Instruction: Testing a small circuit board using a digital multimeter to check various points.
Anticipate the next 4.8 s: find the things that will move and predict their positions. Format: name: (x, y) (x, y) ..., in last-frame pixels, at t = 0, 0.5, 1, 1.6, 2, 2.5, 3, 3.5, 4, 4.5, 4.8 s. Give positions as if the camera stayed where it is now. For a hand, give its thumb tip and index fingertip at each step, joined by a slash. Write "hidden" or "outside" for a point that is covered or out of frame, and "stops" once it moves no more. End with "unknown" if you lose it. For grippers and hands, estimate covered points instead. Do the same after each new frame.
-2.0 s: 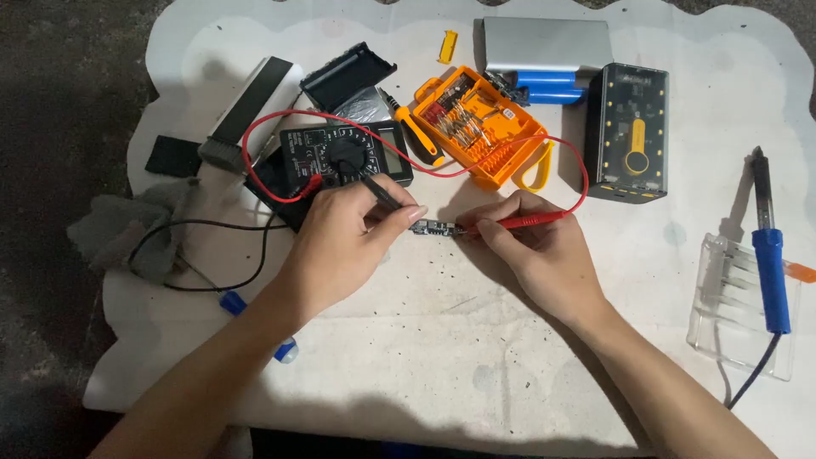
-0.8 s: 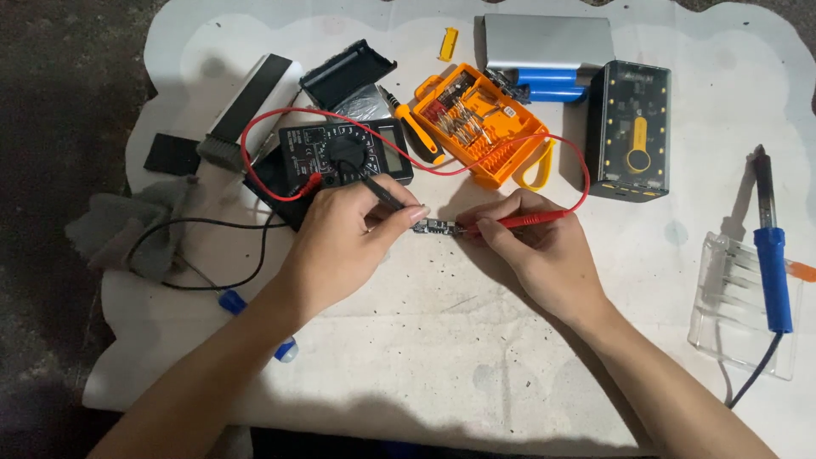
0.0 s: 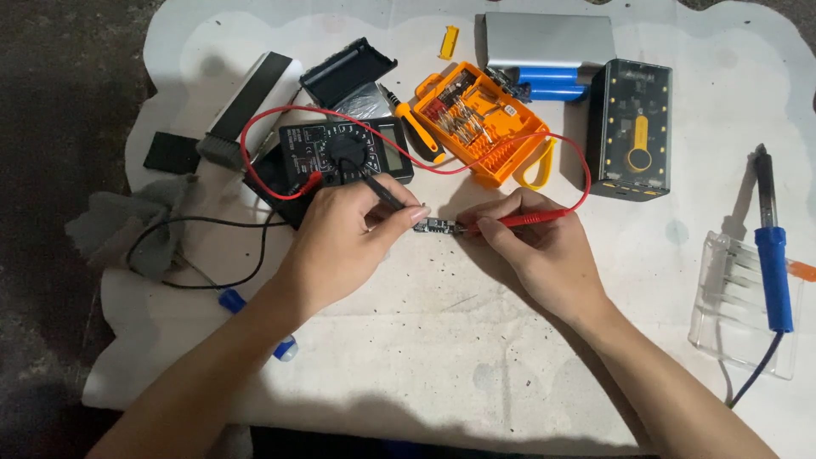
small circuit board: (437, 226) (437, 226) (437, 226) (437, 226) (437, 226) (437, 226) (437, 226) (437, 226) (434, 239) (444, 241) (441, 240)
black multimeter probe: (386, 195) (386, 195) (387, 195) (387, 196) (387, 195) (384, 206) (380, 199) (390, 203) (383, 173) (398, 202) (397, 201)
red multimeter probe: (520, 219) (521, 219) (520, 220) (520, 221) (521, 220) (512, 239) (507, 236) (520, 237) (520, 241) (526, 228) (521, 228)
left hand: (420, 211)/(413, 213) (418, 210)/(413, 209) (420, 210)/(413, 210) (419, 210)/(414, 207) (420, 210)/(413, 207) (412, 229)/(409, 216) (410, 219)/(413, 221) (423, 226)/(422, 231) (404, 195)/(408, 235) (423, 247)/(395, 235) (421, 251)/(398, 237)
right hand: (484, 217)/(473, 226) (484, 216)/(470, 225) (483, 218)/(472, 225) (482, 218)/(472, 225) (483, 219)/(472, 228) (474, 237)/(467, 243) (471, 234)/(465, 244) (483, 234)/(480, 244) (482, 236)/(480, 247) (489, 225)/(485, 230) (480, 231)/(470, 232)

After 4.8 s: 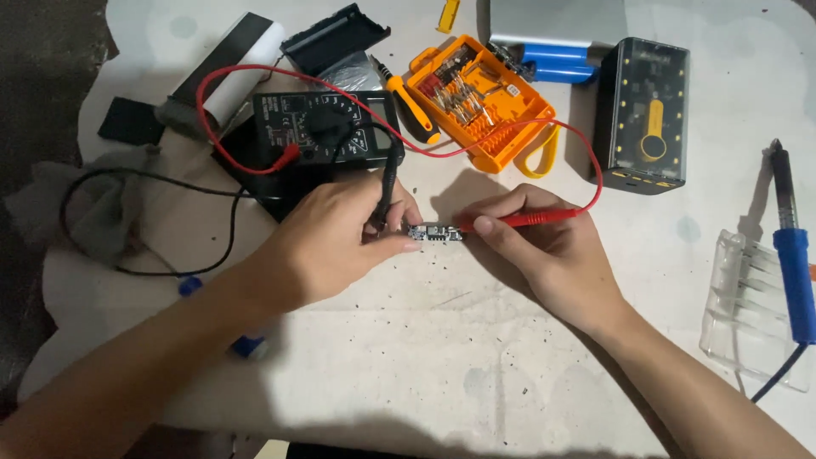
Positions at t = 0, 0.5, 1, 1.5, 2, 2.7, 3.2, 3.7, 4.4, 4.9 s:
small circuit board: (435, 233) (436, 239) (430, 248) (448, 264) (434, 249) stops
black multimeter probe: (386, 189) (398, 205) (394, 206) (411, 234) (377, 198) (407, 220) (407, 229) (394, 246) (396, 245) (399, 239)
red multimeter probe: (524, 219) (515, 227) (520, 232) (525, 232) (523, 235) (511, 243) (508, 248) stops
left hand: (413, 244)/(387, 229) (419, 227)/(430, 219) (428, 229)/(422, 224) (426, 276)/(402, 255) (387, 206)/(414, 237) (422, 242)/(427, 228) (427, 248)/(428, 238) (421, 252)/(416, 246) (429, 262)/(417, 247) (429, 258)/(423, 242)
right hand: (478, 221)/(467, 223) (473, 232)/(465, 229) (477, 237)/(469, 232) (481, 236)/(472, 235) (476, 246)/(478, 230) (470, 253)/(465, 242) (469, 258)/(464, 246) stops

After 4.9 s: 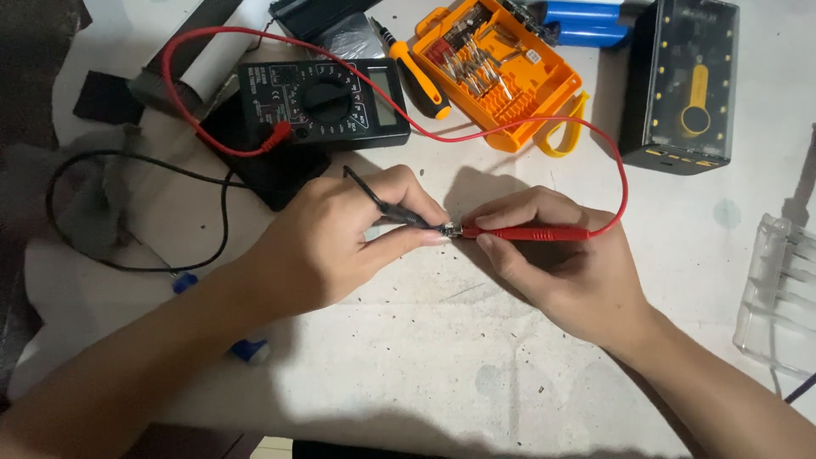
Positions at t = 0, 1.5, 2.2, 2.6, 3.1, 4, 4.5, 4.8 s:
black multimeter probe: (408, 217) (408, 208) (408, 212) (406, 219) (405, 205) (392, 222) (388, 220) (385, 224)
left hand: (441, 239)/(434, 221) (440, 234)/(432, 218) (443, 236)/(435, 220) (444, 237)/(433, 220) (440, 230)/(433, 221) (437, 237)/(409, 224) (432, 232)/(408, 228) (430, 230)/(401, 231)

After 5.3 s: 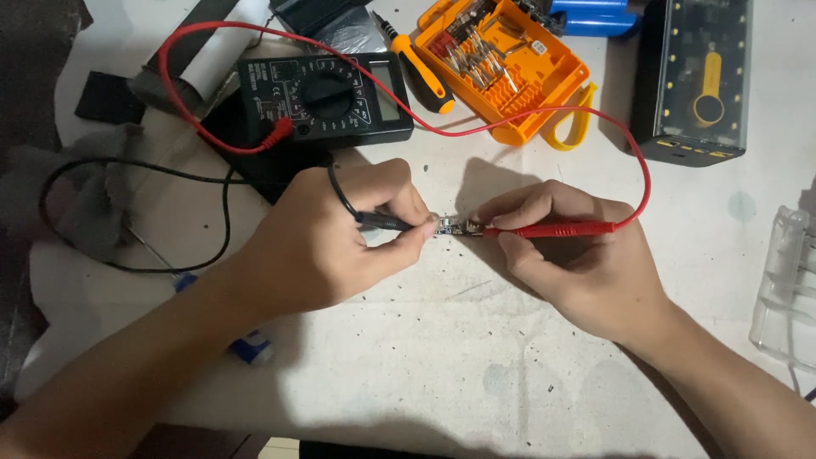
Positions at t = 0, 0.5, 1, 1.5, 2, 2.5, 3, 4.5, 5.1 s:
small circuit board: (453, 226) (452, 226) (454, 226) (454, 227) (455, 225) (455, 219) (453, 216) (466, 185) (469, 196)
black multimeter probe: (385, 222) (381, 219) (379, 218) (378, 214) (383, 210) (390, 201) (386, 174) (399, 191) (404, 211)
red multimeter probe: (551, 229) (553, 230) (555, 230) (559, 228) (567, 215) (571, 208) (588, 179) (596, 180) (601, 208)
left hand: (432, 223)/(399, 236) (427, 224)/(398, 227) (421, 222)/(394, 233) (421, 220)/(398, 230) (427, 215)/(399, 225) (424, 209)/(411, 212) (410, 177)/(417, 193) (438, 210)/(418, 196) (452, 232)/(427, 211)
right hand: (499, 238)/(496, 241) (499, 238)/(496, 240) (503, 238)/(500, 244) (506, 237)/(509, 243) (511, 225)/(517, 234) (517, 218)/(516, 224) (546, 185)/(546, 193) (553, 190)/(544, 174) (548, 217)/(547, 198)

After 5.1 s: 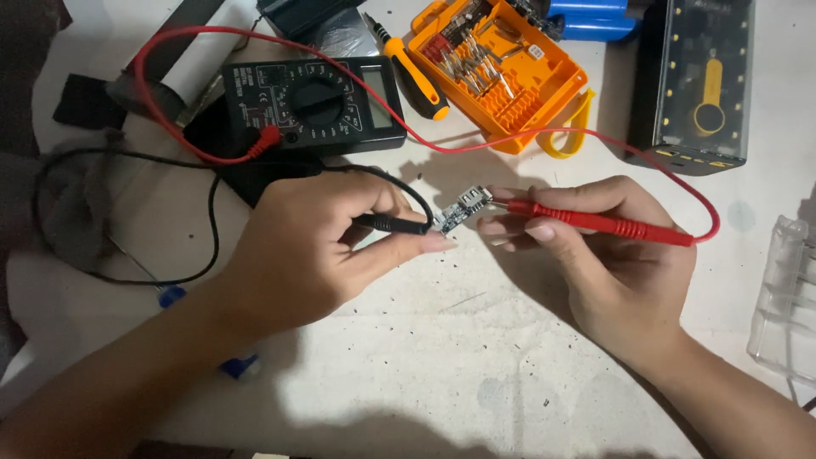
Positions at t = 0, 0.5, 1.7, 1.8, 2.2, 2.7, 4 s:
small circuit board: (460, 210) (462, 224) (451, 230) (451, 231) (463, 235) (470, 242) (476, 239)
black multimeter probe: (393, 224) (403, 244) (408, 252) (408, 252) (400, 214) (389, 191) (369, 196)
red multimeter probe: (597, 223) (592, 239) (556, 249) (555, 247) (560, 238) (570, 239) (574, 227)
left hand: (443, 247)/(417, 225) (449, 275)/(416, 241) (454, 291)/(422, 251) (455, 295)/(422, 254) (456, 285)/(421, 243) (413, 204)/(427, 206) (427, 220)/(404, 199)
right hand: (542, 232)/(541, 211) (539, 240)/(527, 217) (510, 258)/(517, 241) (507, 260)/(516, 231) (507, 239)/(519, 222) (520, 242)/(536, 229) (526, 233)/(534, 217)

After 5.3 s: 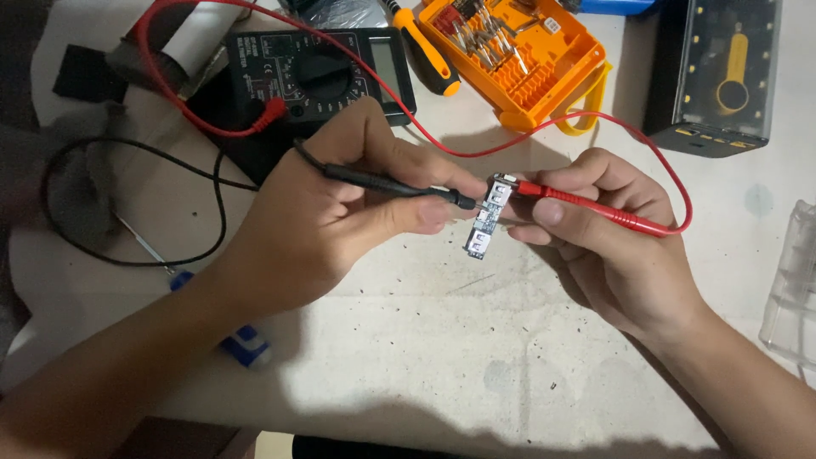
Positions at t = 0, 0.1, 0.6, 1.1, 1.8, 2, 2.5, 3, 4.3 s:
left hand: (450, 212)/(408, 192) (452, 211)/(426, 194) (451, 211)/(417, 193) (447, 209)/(402, 190) (447, 211)/(412, 193) (447, 207)/(417, 190) (447, 206)/(433, 185) (448, 214)/(398, 192) (444, 209)/(397, 197)

